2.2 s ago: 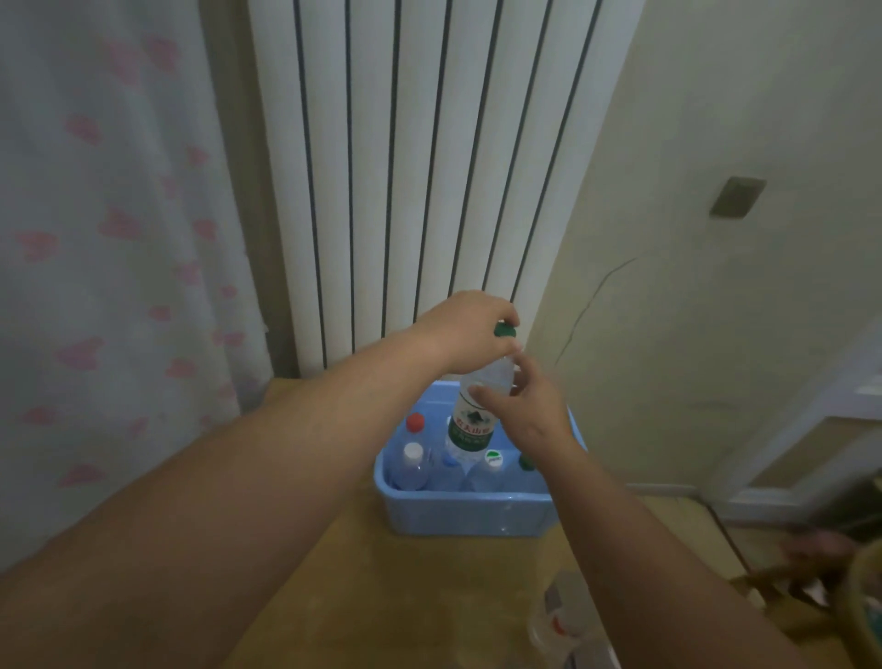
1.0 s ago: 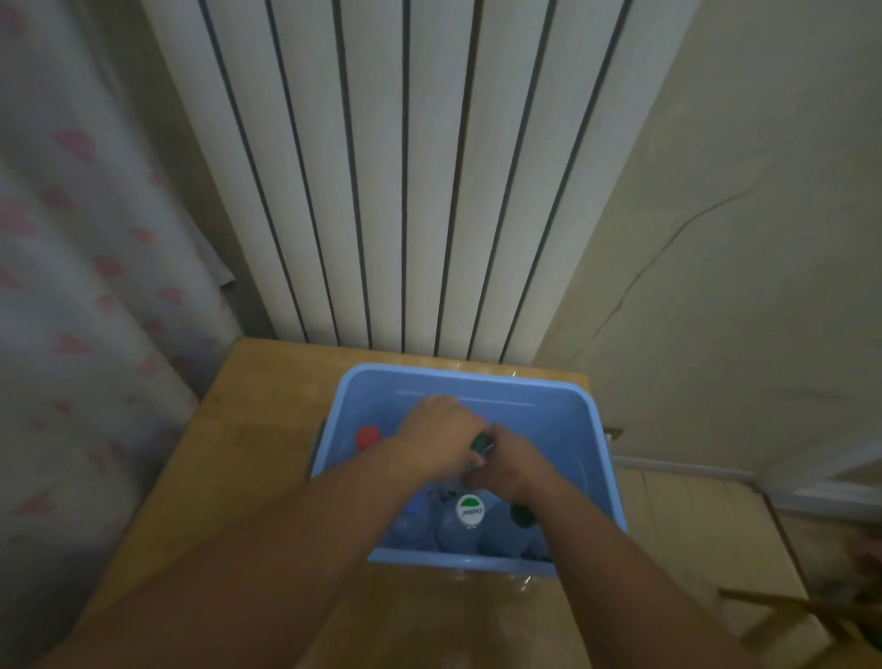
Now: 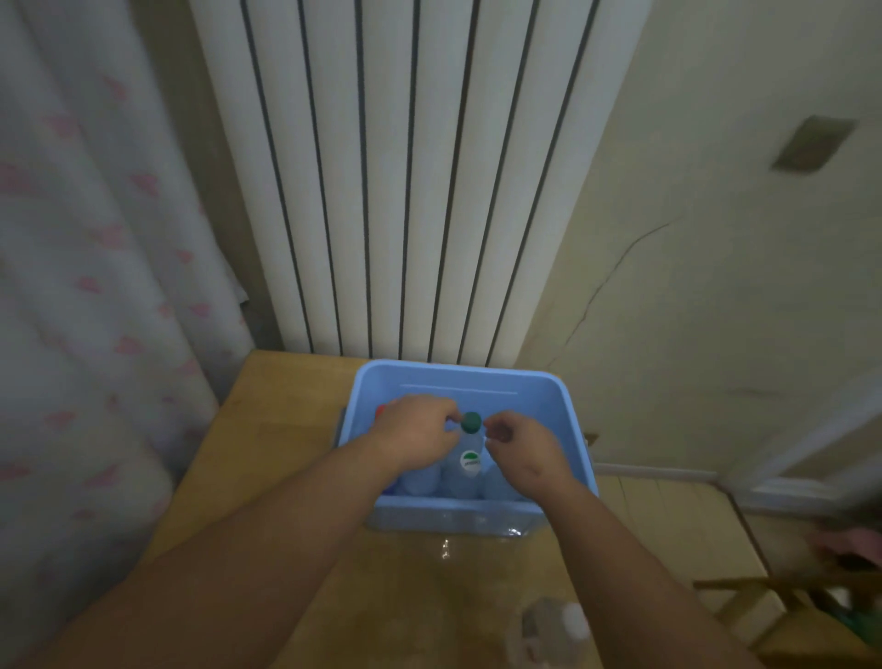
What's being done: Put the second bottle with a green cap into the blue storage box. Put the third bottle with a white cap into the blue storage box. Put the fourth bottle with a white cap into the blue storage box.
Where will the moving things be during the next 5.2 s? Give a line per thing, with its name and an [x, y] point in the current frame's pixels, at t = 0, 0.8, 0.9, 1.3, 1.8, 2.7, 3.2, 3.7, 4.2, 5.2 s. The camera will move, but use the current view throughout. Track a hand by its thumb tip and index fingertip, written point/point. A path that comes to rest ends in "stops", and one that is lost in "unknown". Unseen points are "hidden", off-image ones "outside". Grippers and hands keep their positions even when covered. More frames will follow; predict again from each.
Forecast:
white-capped bottle with red and white label: [549, 635] [549, 635] [546, 626] [543, 611] [499, 498] [523, 392] [503, 432] [504, 438] stops
left hand: [456, 430]/[461, 417] [552, 588]/[552, 561] [560, 600]/[558, 570] [504, 572]/[521, 539] [534, 517]/[521, 444] [545, 402]/[535, 361] [518, 447]/[498, 414] [495, 448]/[482, 408] [490, 414]/[484, 382] [539, 639]/[534, 571]
right hand: [491, 440]/[487, 424] [578, 637]/[575, 589] [575, 644]/[569, 595] [567, 599]/[562, 585] [519, 450]/[520, 424] [540, 354]/[540, 336] [508, 404]/[506, 406] [504, 426]/[503, 418] [518, 415]/[524, 396] [564, 640]/[571, 594]

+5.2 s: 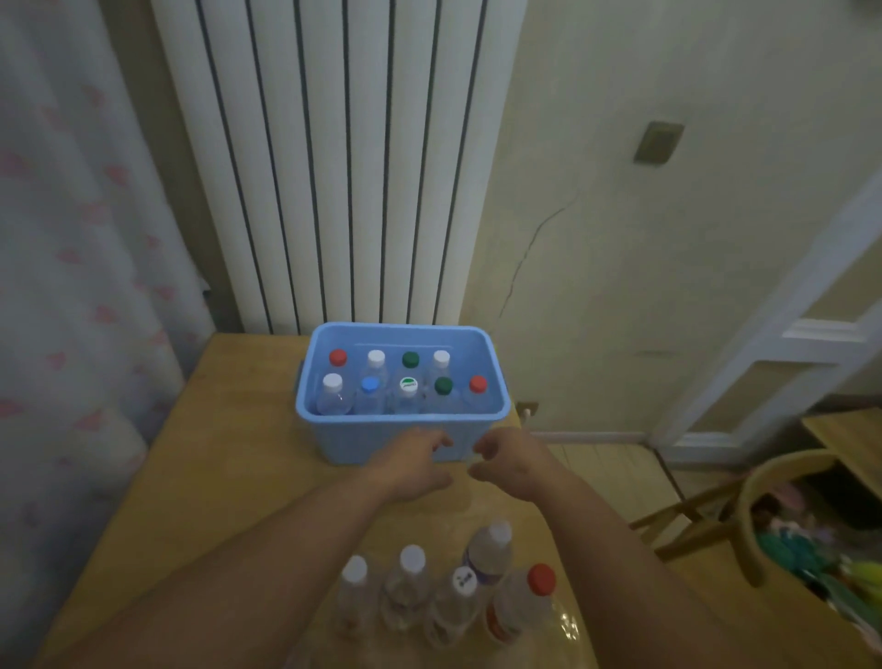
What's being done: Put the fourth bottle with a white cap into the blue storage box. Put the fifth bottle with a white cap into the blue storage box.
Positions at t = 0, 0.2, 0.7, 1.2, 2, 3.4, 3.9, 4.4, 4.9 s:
white-capped bottle with purple label: [487, 555] [487, 555] [474, 529] [427, 401] [423, 309] [467, 383] [460, 378] [471, 369] [471, 369]
left hand: [450, 474]/[450, 438] [458, 506]/[458, 463] [427, 492]/[443, 457] [412, 398]/[432, 350] [433, 330]/[424, 289] [465, 367]/[458, 362] [443, 346]/[451, 332] [379, 385]/[384, 366] [332, 484]/[348, 458]
right hand: [467, 469]/[475, 449] [477, 531]/[482, 490] [473, 503]/[475, 482] [435, 348]/[453, 311] [417, 250]/[425, 231] [472, 361]/[469, 353] [462, 348]/[458, 336] [416, 376]/[406, 367] [340, 510]/[356, 486]

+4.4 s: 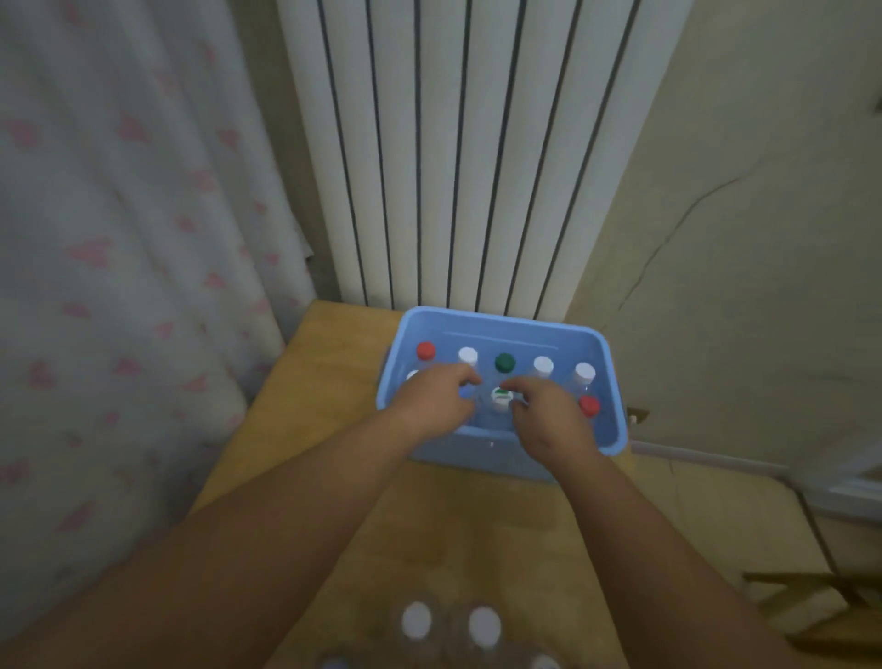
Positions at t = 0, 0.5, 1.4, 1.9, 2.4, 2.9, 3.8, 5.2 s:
white-capped bottle with pale pink label: [416, 637] [416, 637] [379, 503] [443, 341] [450, 283] [431, 311] [432, 338] [420, 339]
left hand: [469, 402]/[478, 377] [404, 515]/[425, 484] [397, 542]/[403, 462] [472, 352]/[459, 297] [468, 297]/[457, 246] [433, 331]/[440, 303] [434, 341]/[433, 318] [356, 490]/[360, 474]
right hand: [515, 397]/[503, 382] [410, 557]/[431, 525] [378, 449]/[393, 413] [450, 276]/[462, 248] [454, 251]/[459, 226] [427, 285]/[428, 284] [427, 315]/[430, 317] [383, 501]/[390, 485]

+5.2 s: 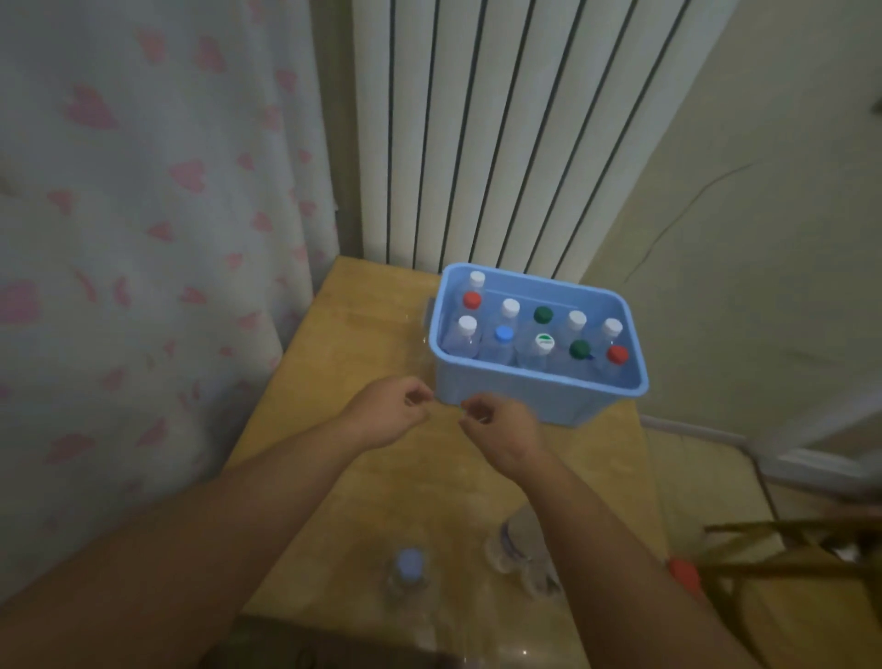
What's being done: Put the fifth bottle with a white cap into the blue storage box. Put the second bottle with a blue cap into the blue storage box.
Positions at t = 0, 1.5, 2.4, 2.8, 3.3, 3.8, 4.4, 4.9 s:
blue-capped bottle with blue label: [408, 577] [450, 430] [472, 401] [507, 329] [561, 236] [526, 247] [500, 288] [497, 294]
left hand: [432, 409]/[432, 398] [427, 472]/[463, 434] [462, 452]/[474, 404] [491, 314]/[505, 321] [566, 242]/[575, 199] [534, 261]/[532, 241] [500, 292]/[498, 282] [492, 275]/[503, 272]
right hand: [461, 417]/[462, 406] [489, 345]/[481, 338] [508, 322]/[513, 313] [529, 267]/[534, 248] [569, 200]/[572, 179] [530, 234]/[529, 217] [504, 287]/[504, 282] [509, 297]/[503, 294]

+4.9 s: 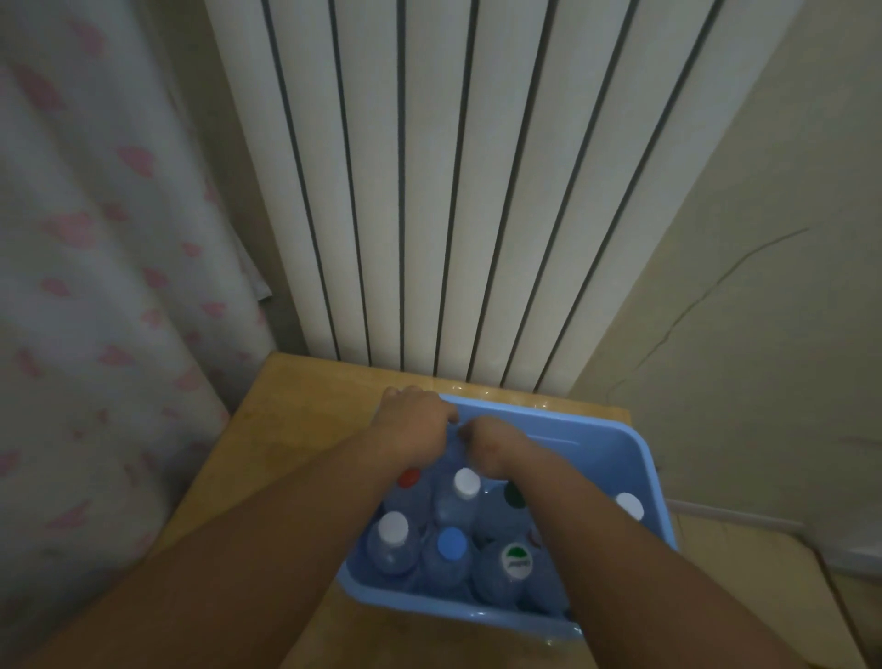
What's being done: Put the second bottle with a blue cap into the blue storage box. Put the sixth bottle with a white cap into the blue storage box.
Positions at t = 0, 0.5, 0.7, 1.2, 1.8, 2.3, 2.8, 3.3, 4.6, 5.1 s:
blue-capped bottle with blue label: [452, 448] [453, 470] stops
white-capped bottle with purple label: outside outside outside outside outside outside [516, 517] [561, 403] [505, 442] [506, 451]
left hand: [441, 423]/[461, 410] [434, 466]/[447, 434] [441, 562]/[452, 521] outside outside outside [573, 587]/[543, 443] [608, 430]/[585, 358] [494, 444]/[491, 397] [530, 588]/[527, 526]
right hand: [469, 453]/[464, 438] [472, 474]/[462, 451] [489, 592]/[475, 570] outside outside outside [545, 480]/[544, 412] [579, 366]/[576, 333] [522, 440]/[516, 411] [555, 593]/[553, 565]

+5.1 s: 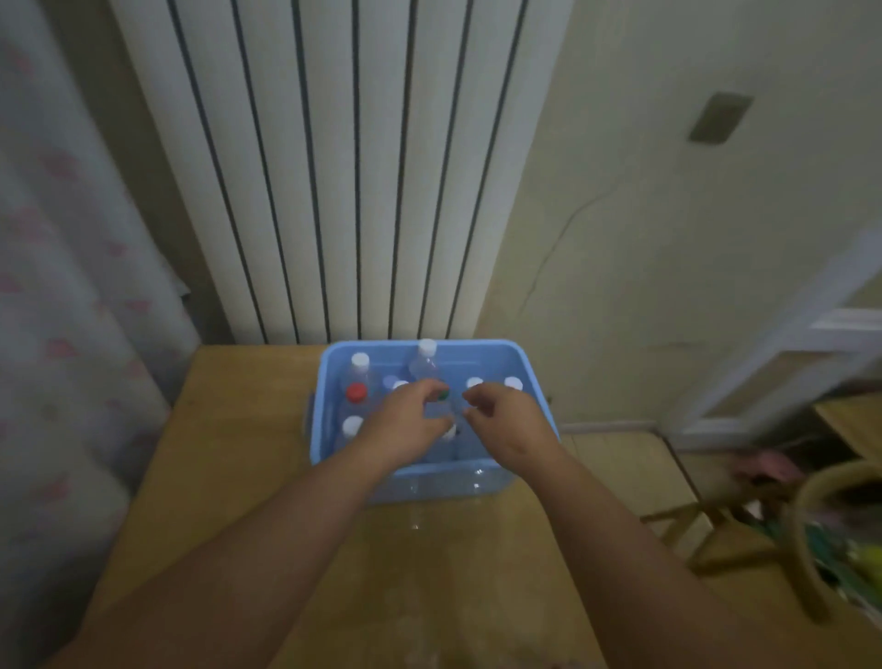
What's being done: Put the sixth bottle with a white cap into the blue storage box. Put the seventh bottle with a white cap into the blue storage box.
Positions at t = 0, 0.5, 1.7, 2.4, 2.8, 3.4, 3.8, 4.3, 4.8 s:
bottle with printed white cap and black lettering: outside outside outside [486, 447] [484, 326] [468, 348] [463, 364] stops
left hand: [451, 415]/[445, 387] [469, 533]/[463, 500] outside/[503, 626] [511, 449]/[494, 378] [502, 326]/[493, 272] [477, 351]/[466, 315] [463, 370]/[451, 344] [458, 348]/[454, 326] [466, 444]/[459, 413]
right hand: [466, 410]/[463, 401] [503, 545]/[501, 527] outside/[515, 641] [508, 395]/[489, 369] [499, 278]/[486, 261] [473, 324]/[468, 306] [460, 358]/[456, 347] [488, 348]/[481, 336] [503, 442]/[493, 424]

